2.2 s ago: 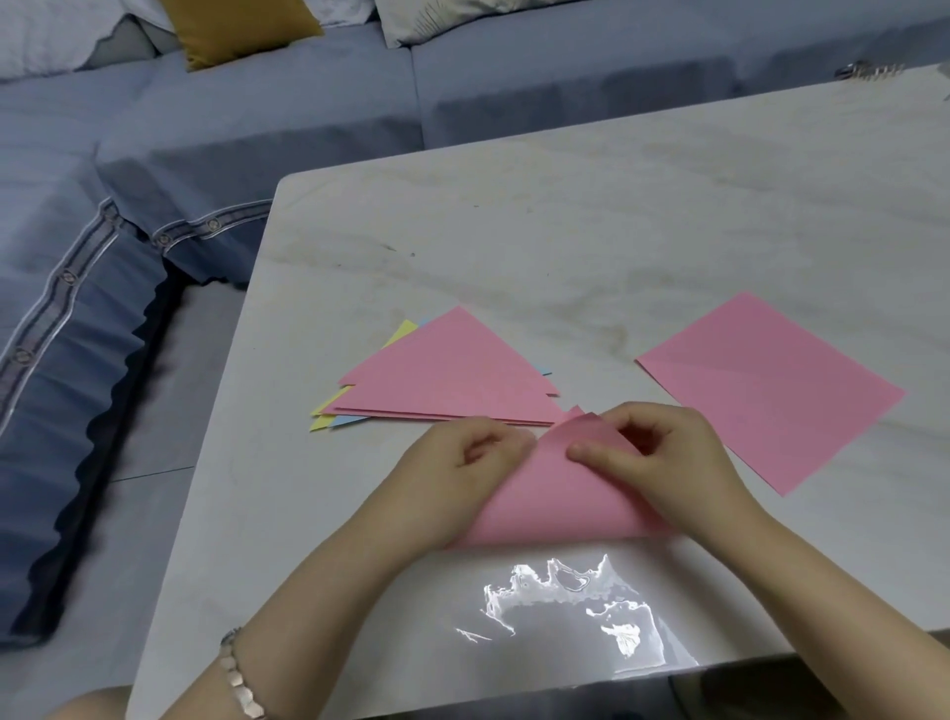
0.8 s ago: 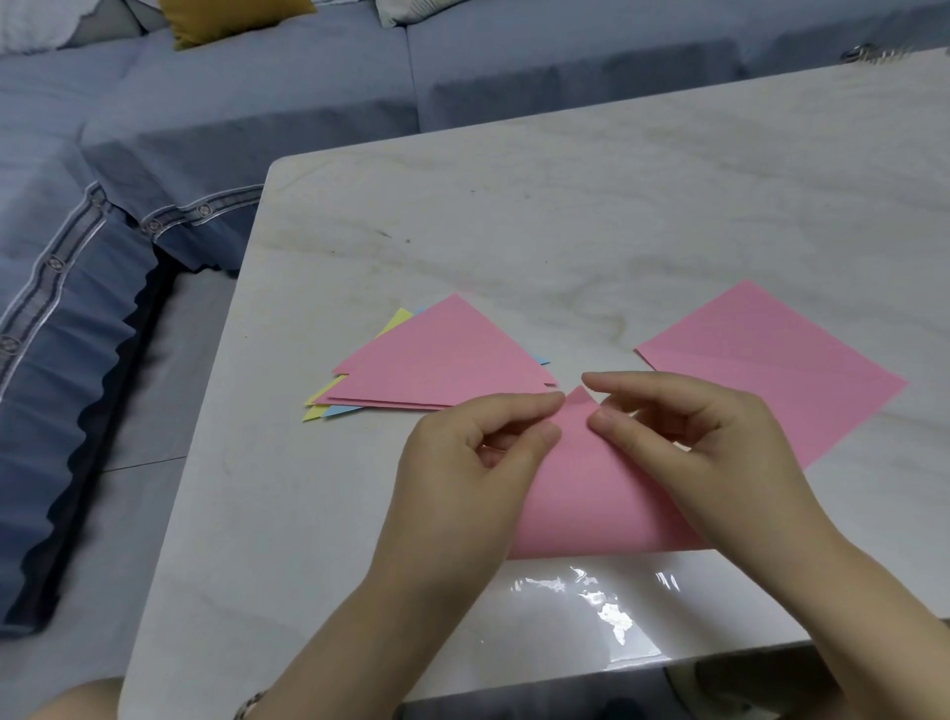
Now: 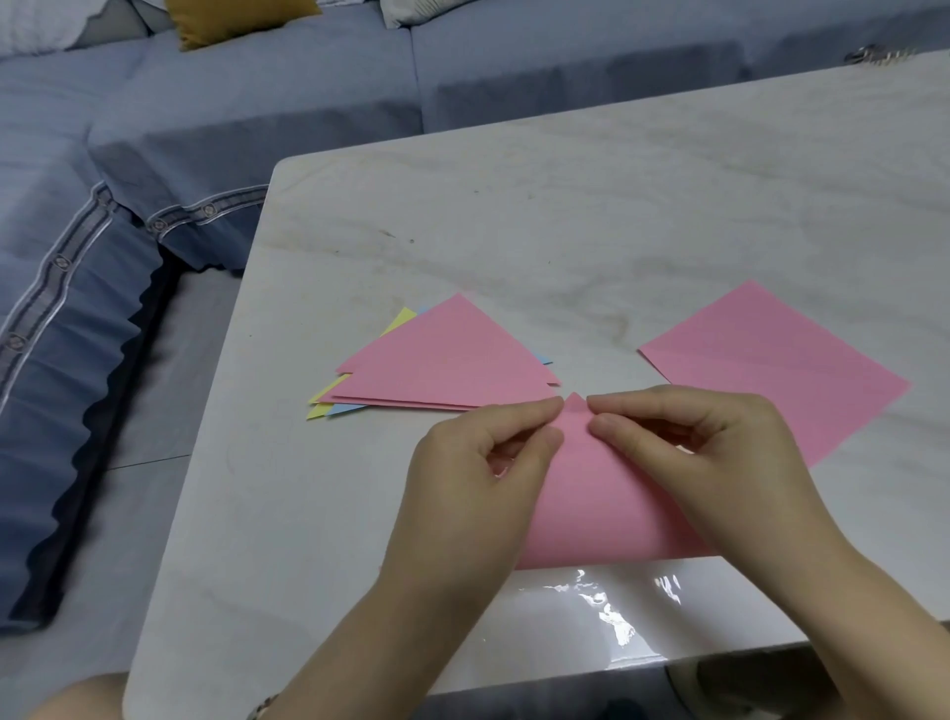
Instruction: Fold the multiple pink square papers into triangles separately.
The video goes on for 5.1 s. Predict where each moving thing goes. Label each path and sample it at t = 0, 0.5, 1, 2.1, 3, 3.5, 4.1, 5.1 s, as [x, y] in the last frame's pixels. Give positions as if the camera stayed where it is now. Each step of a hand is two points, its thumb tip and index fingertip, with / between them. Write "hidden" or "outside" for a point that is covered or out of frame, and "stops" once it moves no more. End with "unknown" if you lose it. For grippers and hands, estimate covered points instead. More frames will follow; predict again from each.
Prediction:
pink paper sheet: [589, 502] [555, 455] [537, 450] [533, 452] [534, 460] [527, 459] [535, 461] [456, 381]
pink paper sheet: [773, 371] [773, 371] [773, 371] [773, 371] [773, 371] [773, 371] [773, 371] [716, 373]
left hand: [562, 430]/[581, 402] [529, 387]/[537, 363] [551, 492]/[539, 462] [541, 544]/[521, 474] [573, 549]/[576, 488] [447, 520]/[436, 505] [484, 456]/[459, 464] [540, 403]/[539, 405]
right hand: [586, 425]/[582, 412] [536, 376]/[542, 386] [528, 388]/[544, 404] [551, 526]/[541, 511] [607, 521]/[593, 501] [599, 529]/[592, 511] [600, 532]/[592, 523] [687, 422]/[667, 386]

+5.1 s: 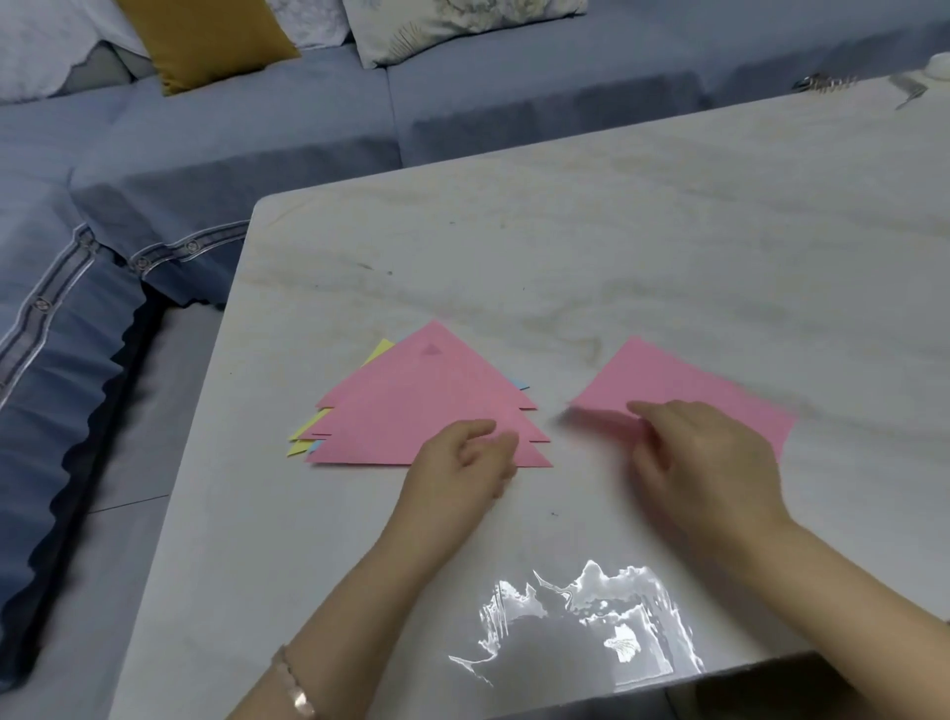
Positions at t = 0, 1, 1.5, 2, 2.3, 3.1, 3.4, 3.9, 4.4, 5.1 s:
pink paper sheet: [423, 416] [404, 408] stops
pink paper sheet: [680, 393] [520, 486] [532, 492] [541, 506] [548, 501] [546, 505] [547, 505] [550, 513] [536, 480] [521, 482]
left hand: [512, 431]/[512, 432] [487, 433]/[482, 472] [514, 440]/[518, 403] [524, 452]/[522, 401] [526, 444]/[536, 411] [516, 440]/[539, 401] [531, 440]/[546, 409] [528, 443]/[547, 426] [510, 421]/[510, 386] [534, 568]/[515, 512]
right hand: [658, 441]/[637, 407] [546, 439]/[550, 457] [544, 433]/[547, 396] [540, 444]/[540, 427] [551, 429]/[548, 410] [556, 437]/[549, 408] [556, 438]/[545, 414] [557, 441]/[546, 424] [522, 402]/[513, 414] [524, 405]/[515, 419]

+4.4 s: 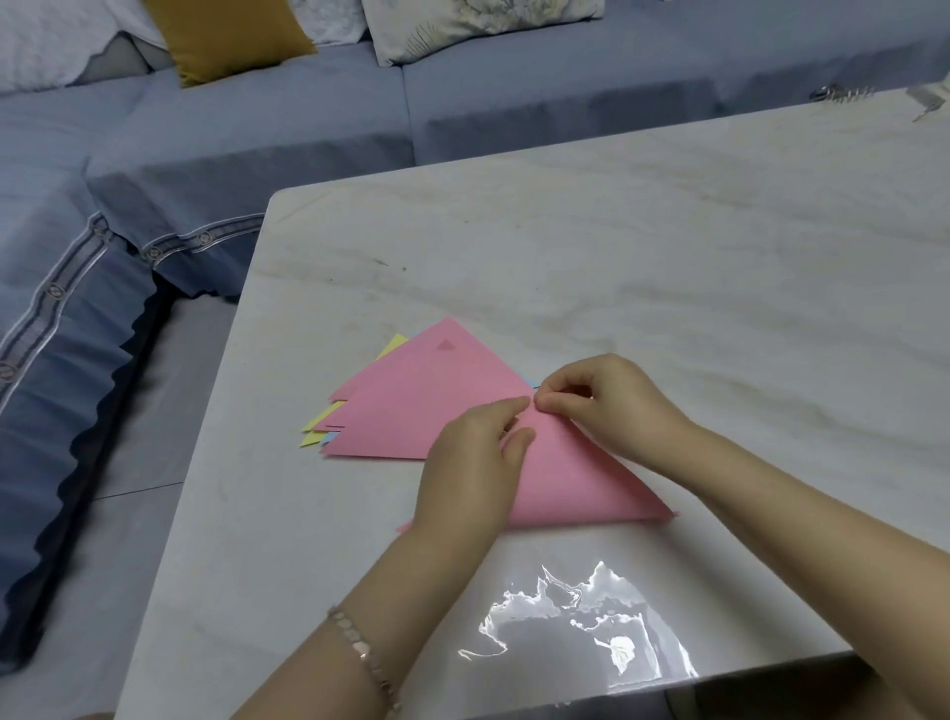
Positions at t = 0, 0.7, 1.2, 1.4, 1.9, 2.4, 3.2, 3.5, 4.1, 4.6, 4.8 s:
pink paper sheet: [552, 477] [535, 480] [537, 477] [538, 479] [540, 480] [539, 480] [534, 488] [526, 477] stops
left hand: [526, 418]/[526, 384] [545, 565]/[526, 509] [549, 572]/[520, 505] [549, 573]/[519, 504] [555, 569]/[519, 507] [538, 574]/[530, 532] [480, 491]/[460, 454] [468, 478]/[463, 477] [446, 522]/[456, 459] [565, 574]/[540, 508] [499, 588]/[474, 519]
right hand: [537, 399]/[529, 411] [537, 404]/[527, 418] [555, 546]/[547, 527] [570, 545]/[562, 527] [696, 547]/[690, 549] [606, 542]/[596, 531] [571, 485]/[584, 456] [536, 464]/[550, 414] [611, 570]/[637, 489] [638, 553]/[665, 486] [612, 521]/[636, 466]

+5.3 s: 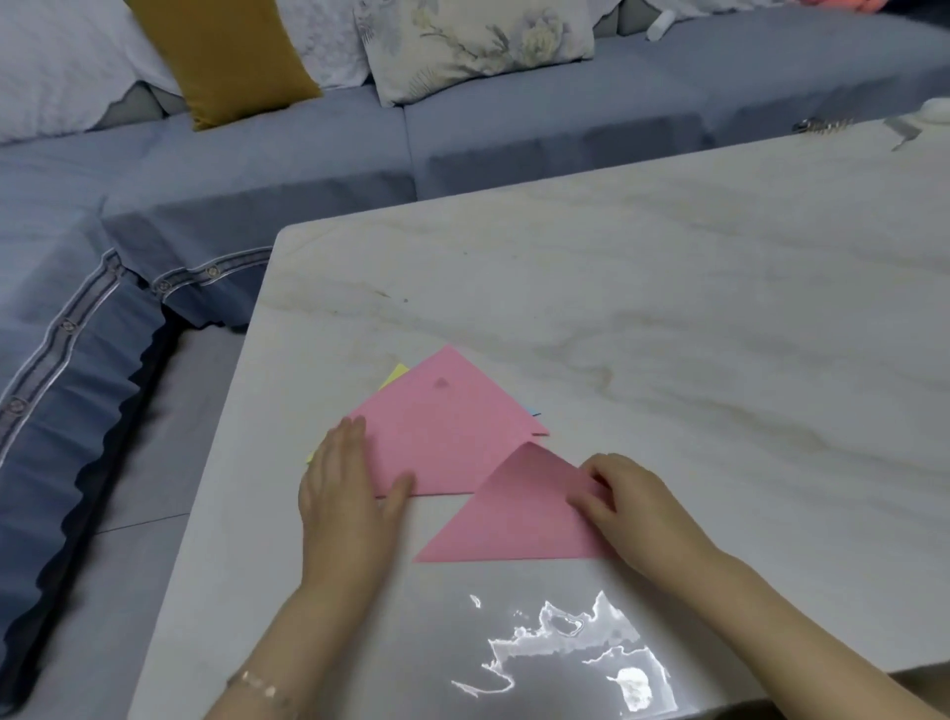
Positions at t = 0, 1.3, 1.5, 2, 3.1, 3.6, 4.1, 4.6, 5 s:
pink paper sheet: [438, 450] [540, 496] [538, 490] [540, 498] [534, 507] [523, 497] [574, 468] [683, 425] [681, 421]
pink paper sheet: [534, 515] [707, 415] [707, 415] [707, 415] [707, 415] [707, 415] [707, 415] hidden hidden
pink paper sheet: hidden [438, 422] [438, 422] [438, 422] [438, 422] [438, 422] [448, 419] [483, 448] [516, 470]
pink paper sheet: hidden hidden hidden hidden hidden hidden hidden [444, 400] [464, 537]
left hand: [407, 466]/[359, 418] [496, 521]/[503, 483] [527, 557]/[509, 511] [532, 568]/[505, 509] [475, 597]/[438, 549] [462, 581]/[442, 552] [441, 430]/[383, 379] [431, 438]/[422, 413] [461, 460]/[468, 469]
right hand: [567, 487]/[575, 487] [592, 501]/[589, 459] [535, 539]/[530, 501] [610, 591]/[627, 513] [499, 535]/[496, 465] [514, 472]/[533, 419] [597, 428]/[605, 435] [622, 433]/[628, 391] [571, 475]/[581, 429]

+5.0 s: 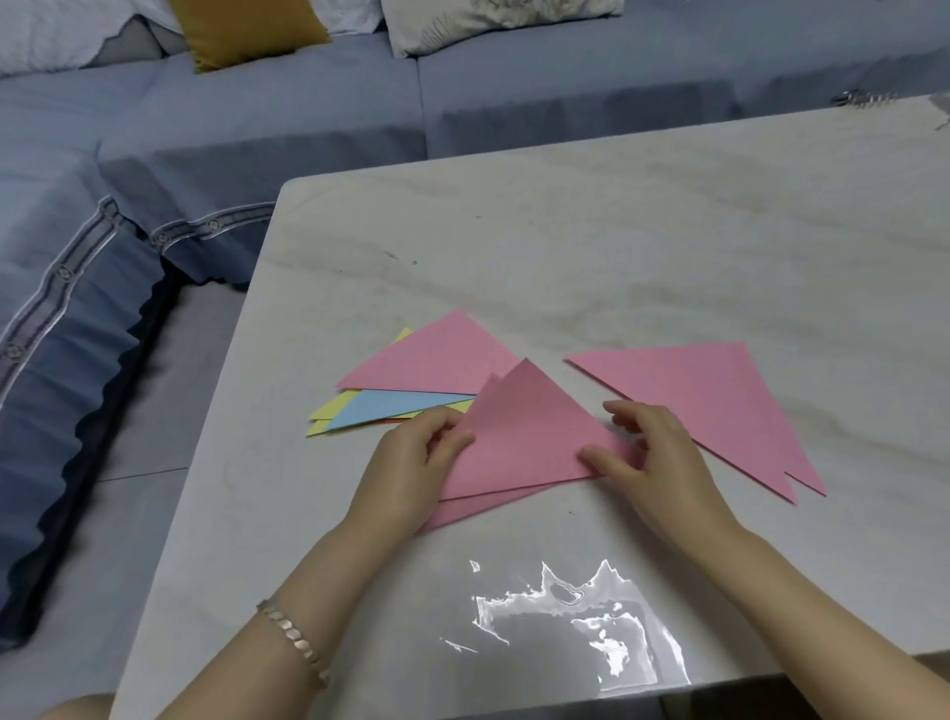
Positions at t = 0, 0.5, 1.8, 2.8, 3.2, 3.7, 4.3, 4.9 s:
pink paper sheet: [524, 441] [518, 397] [528, 437] [529, 439] [527, 437] [626, 370] [701, 395] [701, 395]
pink paper sheet: [468, 505] [420, 375] [400, 398] [400, 398] [400, 398] [411, 394] [507, 422] [528, 446]
left hand: [469, 427]/[476, 437] [398, 368]/[395, 375] [535, 493]/[495, 450] [453, 510]/[417, 469] [453, 508]/[419, 474] [419, 419]/[368, 362] [461, 444]/[471, 393] [515, 510]/[511, 489]
right hand: [581, 448]/[593, 403] [585, 416]/[592, 420] [607, 521]/[625, 472] [626, 525]/[658, 482] [547, 439]/[589, 387] [646, 404]/[665, 387] [586, 431]/[595, 372] [544, 484]/[539, 466]

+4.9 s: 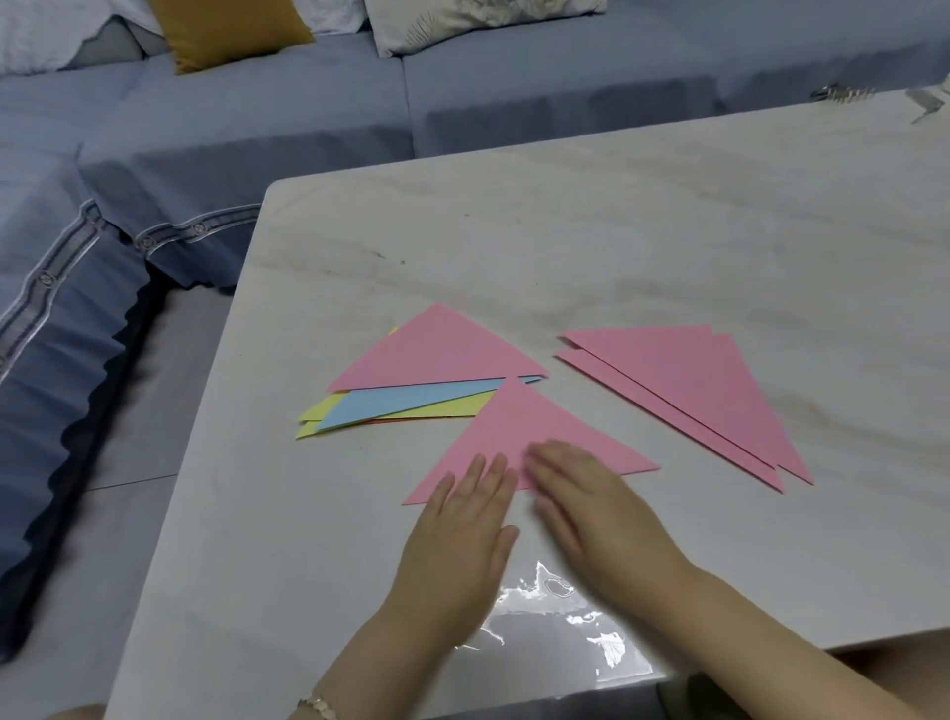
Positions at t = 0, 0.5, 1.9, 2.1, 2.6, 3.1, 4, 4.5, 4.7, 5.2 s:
pink paper sheet: [520, 442] [523, 445] [514, 456] [526, 443] [696, 374] stops
pink paper sheet: [438, 353] [438, 353] [438, 353] [438, 353] [476, 335] [499, 452] [503, 459] stops
left hand: [507, 506]/[504, 486] [511, 510]/[493, 466] [390, 460]/[388, 426] [405, 383]/[364, 338] [410, 376]/[393, 337] [436, 462]/[444, 419] [488, 526]/[474, 483] [610, 539]/[590, 514] [619, 523]/[608, 517] [499, 536]/[490, 508]
right hand: [536, 480]/[531, 462] [603, 512]/[619, 484] [526, 477]/[556, 434] [563, 464]/[586, 454] [701, 414]/[723, 350] [555, 509]/[542, 465] [579, 546]/[587, 499] [629, 525]/[655, 499] [644, 525]/[651, 496] [631, 526]/[629, 496]

